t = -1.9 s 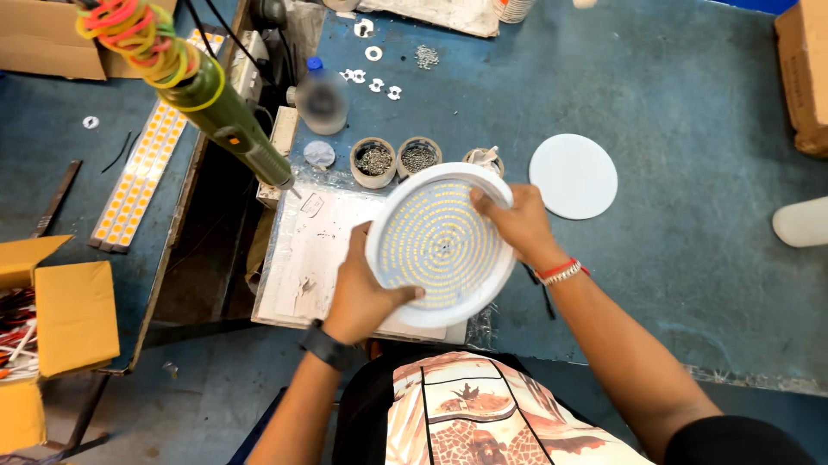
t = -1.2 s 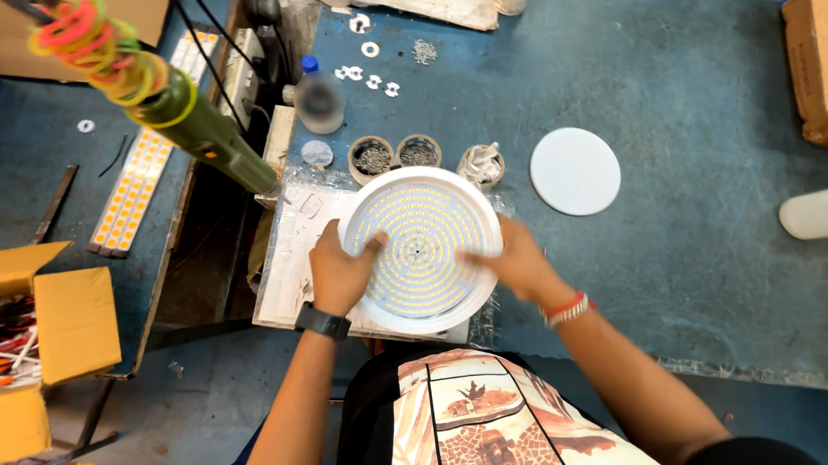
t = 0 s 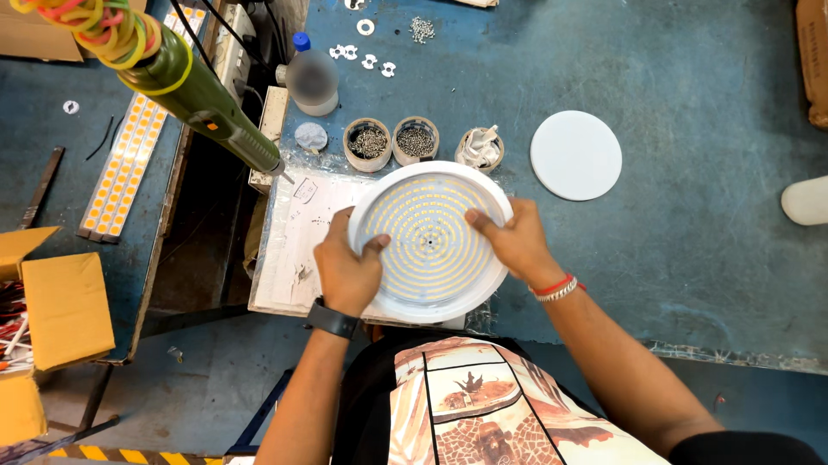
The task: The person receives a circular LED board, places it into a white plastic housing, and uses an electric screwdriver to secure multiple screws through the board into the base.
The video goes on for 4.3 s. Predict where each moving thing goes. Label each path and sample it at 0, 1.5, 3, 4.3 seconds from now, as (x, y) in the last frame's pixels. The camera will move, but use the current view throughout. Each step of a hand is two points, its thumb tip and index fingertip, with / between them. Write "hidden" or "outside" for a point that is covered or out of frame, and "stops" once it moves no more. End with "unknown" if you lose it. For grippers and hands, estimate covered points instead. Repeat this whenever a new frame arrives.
round white housing with LED board: (430, 242) (439, 270) (433, 265) (415, 264)
left hand: (385, 238)/(362, 213) (407, 263)/(392, 242) (379, 256)/(379, 244) (361, 253)/(355, 240)
right hand: (467, 215)/(470, 212) (464, 228)/(469, 226) (472, 231)/(466, 210) (460, 238)/(456, 212)

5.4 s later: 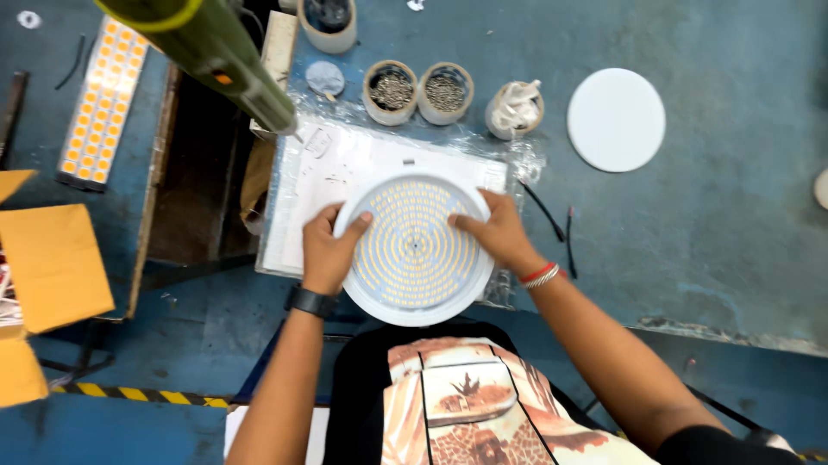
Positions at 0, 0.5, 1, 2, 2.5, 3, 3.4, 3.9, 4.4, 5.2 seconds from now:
round white housing with LED board: (414, 245) (390, 231) (321, 240) hidden hidden (367, 221) (383, 211) stops
left hand: (368, 214)/(361, 206) (340, 194)/(337, 195) (259, 199)/(254, 196) unknown
right hand: (451, 220)/(453, 206) (435, 210)/(443, 193) (496, 301)/(493, 294) (410, 286)/(411, 295) (392, 265)/(393, 270) (399, 258)/(401, 259) (422, 313)/(419, 305) (473, 58)/(460, 45) (475, 48)/(472, 41) (379, 161)/(364, 148)

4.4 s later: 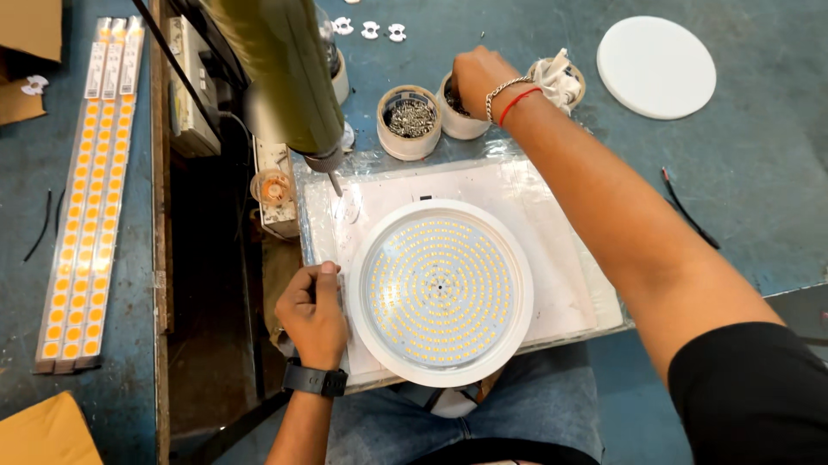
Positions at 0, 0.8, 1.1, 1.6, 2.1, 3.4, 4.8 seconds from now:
green electric screwdriver: (282, 71) (282, 71) (282, 71) (471, 186) (499, 209) (517, 202) (481, 206)
left hand: (327, 267)/(334, 272) (383, 290)/(397, 276) (407, 296)/(417, 291) (454, 299)/(438, 304) (469, 292)/(446, 292) (470, 318)/(451, 277) (462, 295)/(456, 294)
right hand: (468, 95)/(462, 91) (428, 228)/(402, 218) (406, 117)/(400, 104) (538, 164)/(447, 142) (651, 201)/(448, 174) (577, 245)/(461, 206) (599, 179)/(450, 175)

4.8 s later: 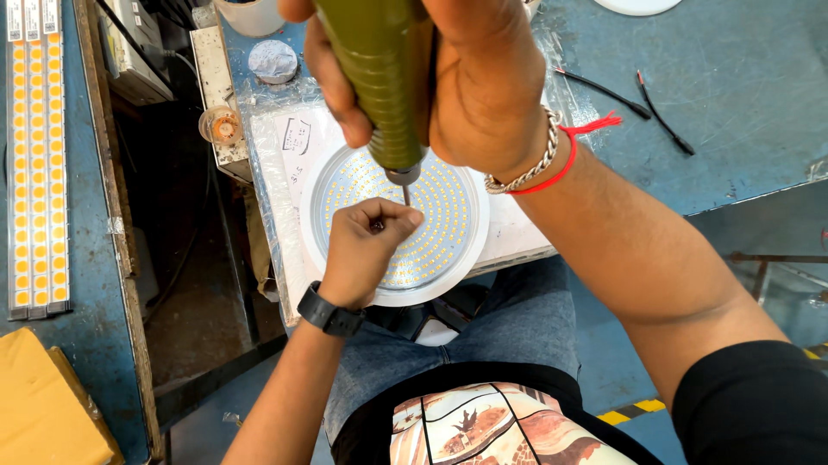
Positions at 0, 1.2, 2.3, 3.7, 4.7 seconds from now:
green electric screwdriver: (379, 75) (406, 88) (399, 75) (316, 71) (340, 53)
left hand: (418, 217)/(414, 218) (418, 241)/(413, 225) (379, 221)/(388, 213) (396, 236)/(379, 204) (367, 222)/(373, 198)
right hand: outside/(330, 29) (491, 114)/(366, 95) (517, 6)/(348, 50) (364, 91)/(278, 81) (400, 25)/(299, 54)

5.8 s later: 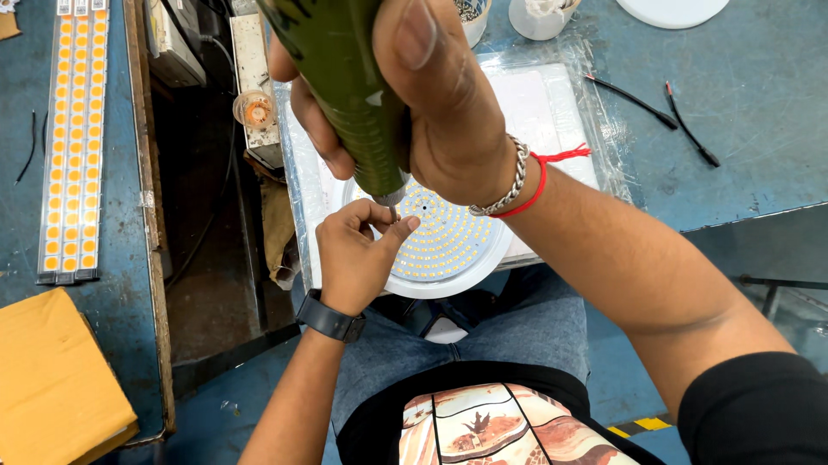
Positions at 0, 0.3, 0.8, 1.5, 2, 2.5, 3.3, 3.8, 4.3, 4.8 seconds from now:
green electric screwdriver: (347, 80) (346, 84) (385, 94) (404, 87) (377, 88) (373, 83) (362, 81) (349, 81) (327, 67) (259, 12)
left hand: (413, 219)/(397, 225) (416, 224)/(392, 224) (430, 271)/(406, 228) (384, 218)/(398, 206) (392, 201)/(403, 202) (405, 205)/(393, 209) (390, 203)/(394, 198) (401, 200)/(379, 204) (397, 204)/(370, 173) (401, 212)/(376, 173)
right hand: (434, 50)/(307, 71) (425, 83)/(310, 77) (457, 155)/(356, 133) (493, 52)/(353, 71) (447, 36)/(330, 55) (430, 13)/(338, 75) (418, 2)/(336, 83) (397, 17)/(322, 92) (360, 18)/(287, 39) (312, 77)/(273, 74)

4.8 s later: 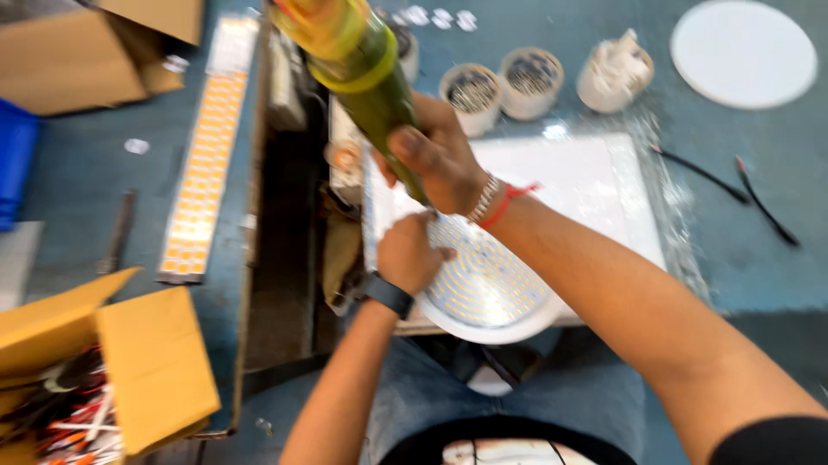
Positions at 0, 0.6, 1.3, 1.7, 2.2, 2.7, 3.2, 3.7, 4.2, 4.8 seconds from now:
green electric screwdriver: (373, 93) (516, 18) (615, 54) (630, 48) (625, 49) (621, 71) (620, 82) (612, 72) (592, 63) (591, 86)
left hand: (454, 252)/(435, 215) (441, 230)/(454, 218) (493, 253)/(510, 241) (505, 245)/(506, 235) (514, 236)/(516, 231) (537, 247)/(521, 247) (539, 253)/(519, 248) (530, 257)/(513, 227) (527, 268)/(516, 222) (526, 270)/(513, 219)
right hand: (407, 141)/(371, 134) (552, 54)/(459, 55) (670, 82)/(546, 89) (693, 73)/(554, 82) (691, 72)/(547, 85) (684, 102)/(537, 102) (676, 114)/(535, 112) (671, 94)/(541, 88) (649, 112)/(531, 98) (638, 129)/(537, 107)

